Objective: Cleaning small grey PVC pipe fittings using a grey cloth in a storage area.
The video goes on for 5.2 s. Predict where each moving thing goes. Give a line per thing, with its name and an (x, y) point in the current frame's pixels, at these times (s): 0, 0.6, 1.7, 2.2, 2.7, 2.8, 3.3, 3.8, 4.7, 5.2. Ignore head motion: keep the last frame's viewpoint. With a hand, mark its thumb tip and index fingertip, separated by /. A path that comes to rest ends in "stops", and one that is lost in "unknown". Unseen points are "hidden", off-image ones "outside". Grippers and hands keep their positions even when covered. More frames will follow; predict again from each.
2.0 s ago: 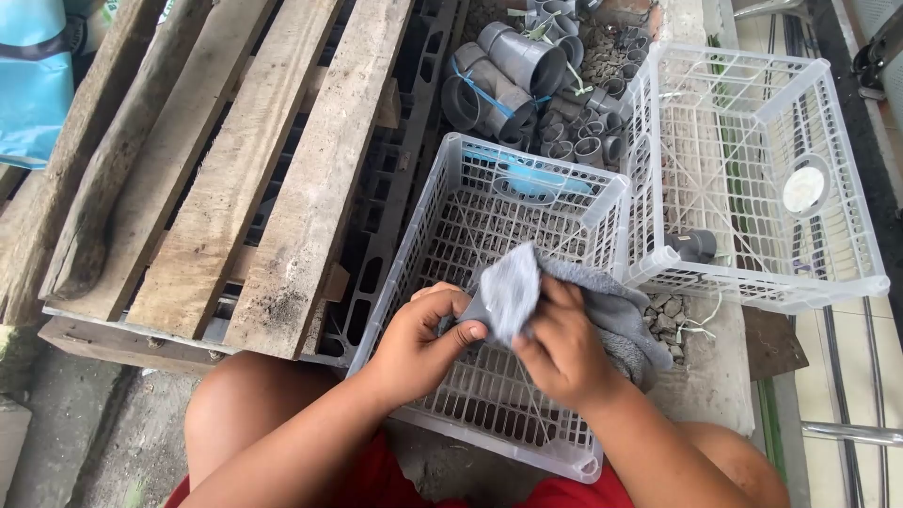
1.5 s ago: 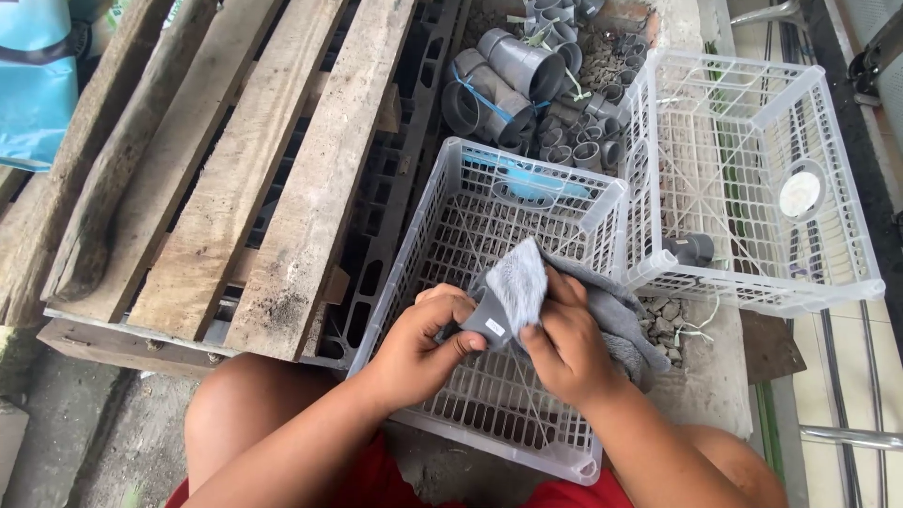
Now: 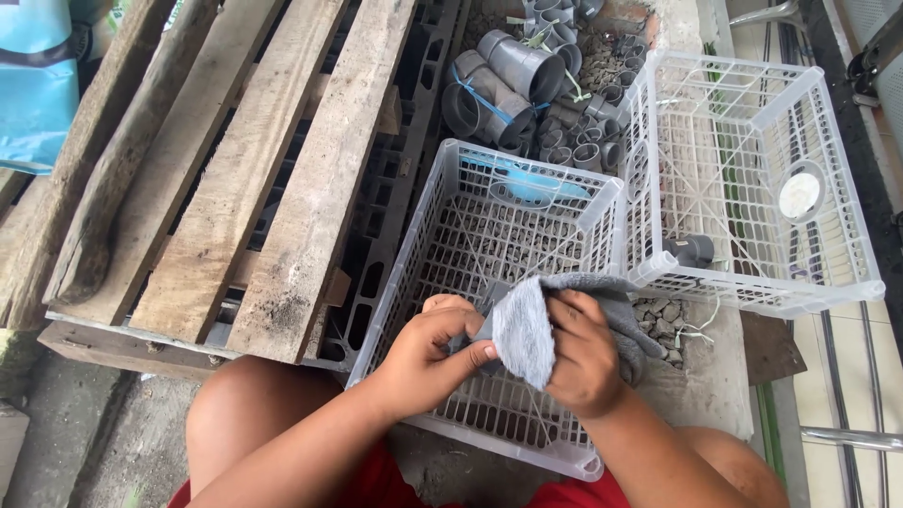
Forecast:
bundle of small grey PVC fittings: (485, 327) (486, 336) (494, 349) (489, 360) (492, 341) (497, 342) (496, 344) (492, 349) (492, 343) (484, 356)
right hand: (508, 356)/(518, 345) (499, 338)/(516, 308) (507, 343)/(517, 320) (509, 349)/(517, 338) (510, 338)/(518, 313) (510, 337)/(518, 304) (502, 343)/(509, 308) (514, 341)/(518, 318) (513, 337)/(512, 308) (506, 340)/(504, 317)

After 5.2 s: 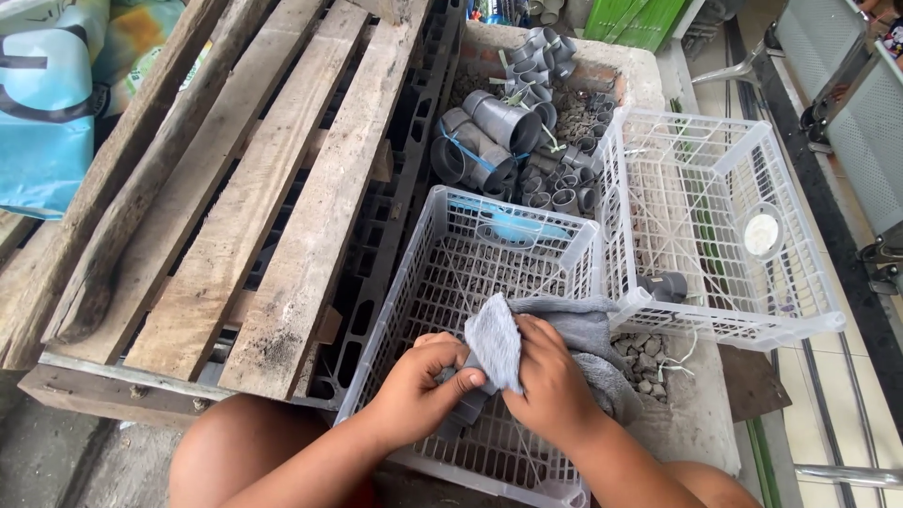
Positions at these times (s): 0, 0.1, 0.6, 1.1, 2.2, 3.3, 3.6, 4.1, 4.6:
bundle of small grey PVC fittings: (471, 387) (472, 384) (458, 405) (463, 373) (485, 392) (486, 362) (477, 355) stops
grey cloth: (550, 346) (554, 346) (549, 352) (569, 357) (562, 380) (569, 350) stops
left hand: (483, 377)/(468, 384) (482, 373)/(461, 382) (475, 365)/(466, 376) (467, 344)/(466, 361) (501, 408)/(476, 407) (501, 386)/(466, 379) (493, 389)/(481, 374) (491, 396)/(481, 384) (495, 394)/(473, 381)
right hand: (492, 372)/(490, 349) (491, 369)/(490, 344) (492, 380)/(480, 355) (611, 351)/(606, 338) (518, 402)/(517, 378) (512, 358)/(502, 344) (499, 383)/(496, 381) (495, 390)/(495, 391) (497, 379)/(503, 382)

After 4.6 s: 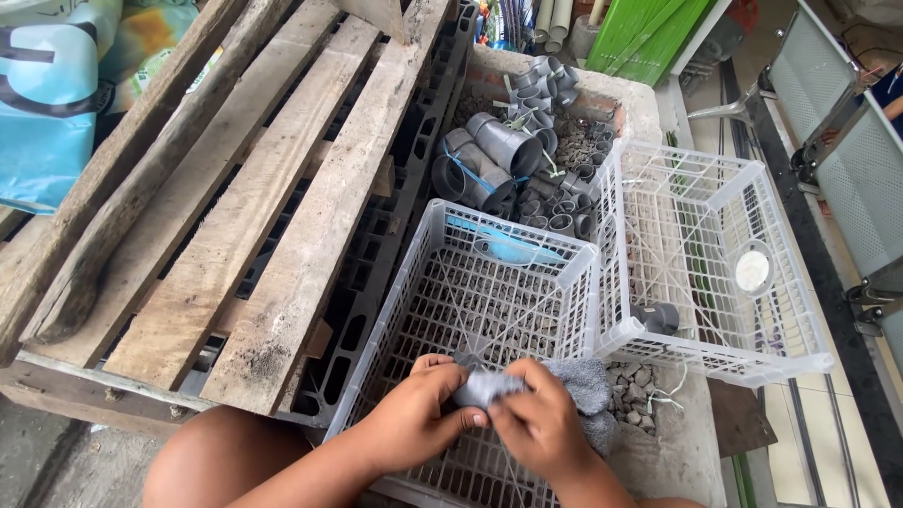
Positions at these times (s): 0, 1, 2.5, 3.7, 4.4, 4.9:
left hand: (485, 423)/(463, 407) (483, 414)/(458, 398) (486, 418)/(461, 415) (484, 429)/(470, 428) (487, 421)/(464, 417) (484, 413)/(469, 407)
right hand: (489, 409)/(494, 411) (489, 397)/(493, 400) (497, 396)/(500, 397) (501, 383)/(501, 389) (496, 393)/(500, 386) (482, 421)/(486, 409)

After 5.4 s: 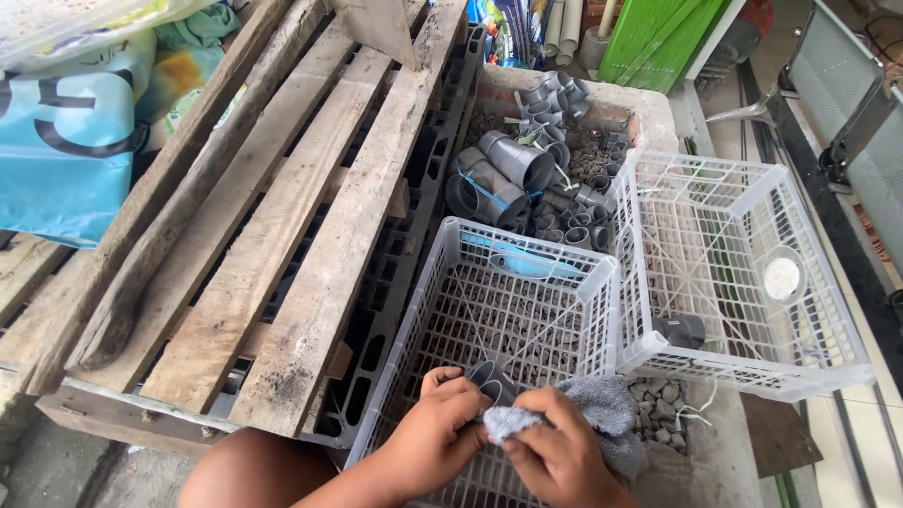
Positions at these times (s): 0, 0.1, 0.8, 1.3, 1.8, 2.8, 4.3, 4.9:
bundle of small grey PVC fittings: (492, 391) (492, 397) (489, 394) (490, 395) (490, 398) (494, 404) stops
left hand: (498, 428)/(488, 422) (502, 431)/(479, 425) (504, 436)/(487, 424) (499, 430)/(477, 425) (500, 434)/(481, 424) (501, 441)/(473, 436) (493, 443)/(483, 436) (505, 446)/(480, 434)
right hand: (508, 446)/(512, 436) (519, 409)/(517, 403) (509, 421)/(516, 422) (511, 419)/(518, 412) (514, 410)/(519, 410) (513, 401)/(513, 400) (500, 434)/(509, 401) (522, 417)/(521, 422)

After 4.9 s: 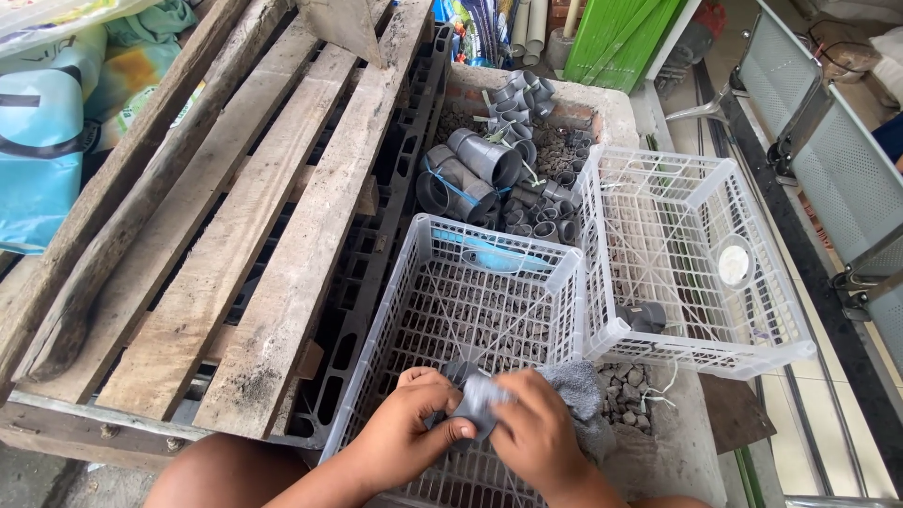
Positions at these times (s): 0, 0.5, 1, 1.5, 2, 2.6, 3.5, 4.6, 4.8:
bundle of small grey PVC fittings: (468, 395) (474, 402) (467, 393) (475, 398) (469, 382) stops
left hand: (477, 433)/(452, 423) (480, 438)/(451, 428) (477, 430)/(450, 425) (478, 436)/(456, 425) (472, 418)/(455, 417) (472, 417)/(448, 412) (465, 405)/(437, 412) (469, 409)/(443, 409) (470, 410)/(446, 410)
right hand: (494, 405)/(493, 409) (471, 409)/(480, 386) (485, 408)/(483, 396) (487, 398)/(493, 386) (472, 419)/(485, 425) (489, 405)/(489, 399) (489, 393)/(484, 375) (485, 405)/(477, 388) (499, 393)/(481, 372)

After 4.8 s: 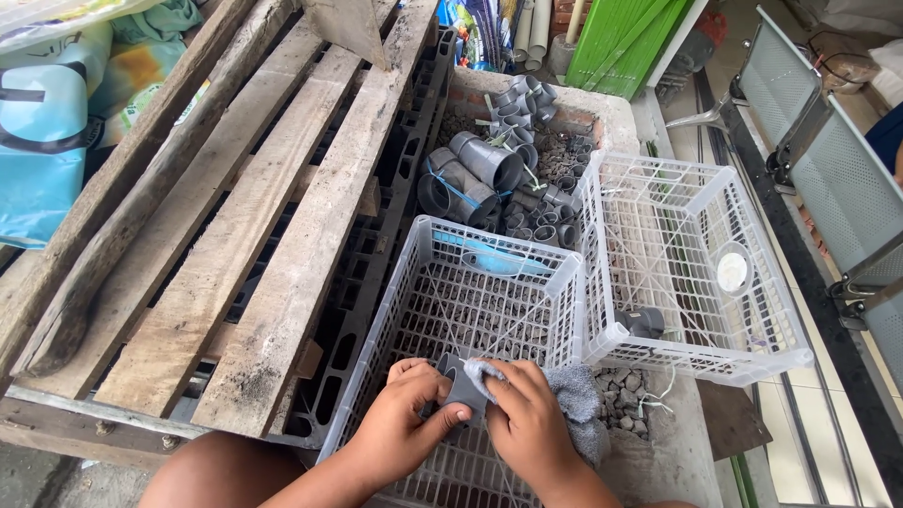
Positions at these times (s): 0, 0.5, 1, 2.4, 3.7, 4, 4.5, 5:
bundle of small grey PVC fittings: (461, 385) (458, 391) (455, 384) (452, 373) (455, 380) (462, 378) (469, 393) (467, 402)
left hand: (469, 412)/(444, 411) (474, 431)/(445, 424) (474, 423)/(453, 411) (462, 402)/(435, 406) (474, 423)/(445, 412) (453, 412)/(460, 412) (476, 431)/(447, 415) (478, 438)/(450, 428)
right hand: (497, 396)/(480, 375) (480, 401)/(476, 403) (486, 402)/(472, 392) (492, 395)/(477, 396) (480, 397)/(468, 383) (479, 415)/(479, 426) (488, 405)/(474, 380) (491, 402)/(485, 404)

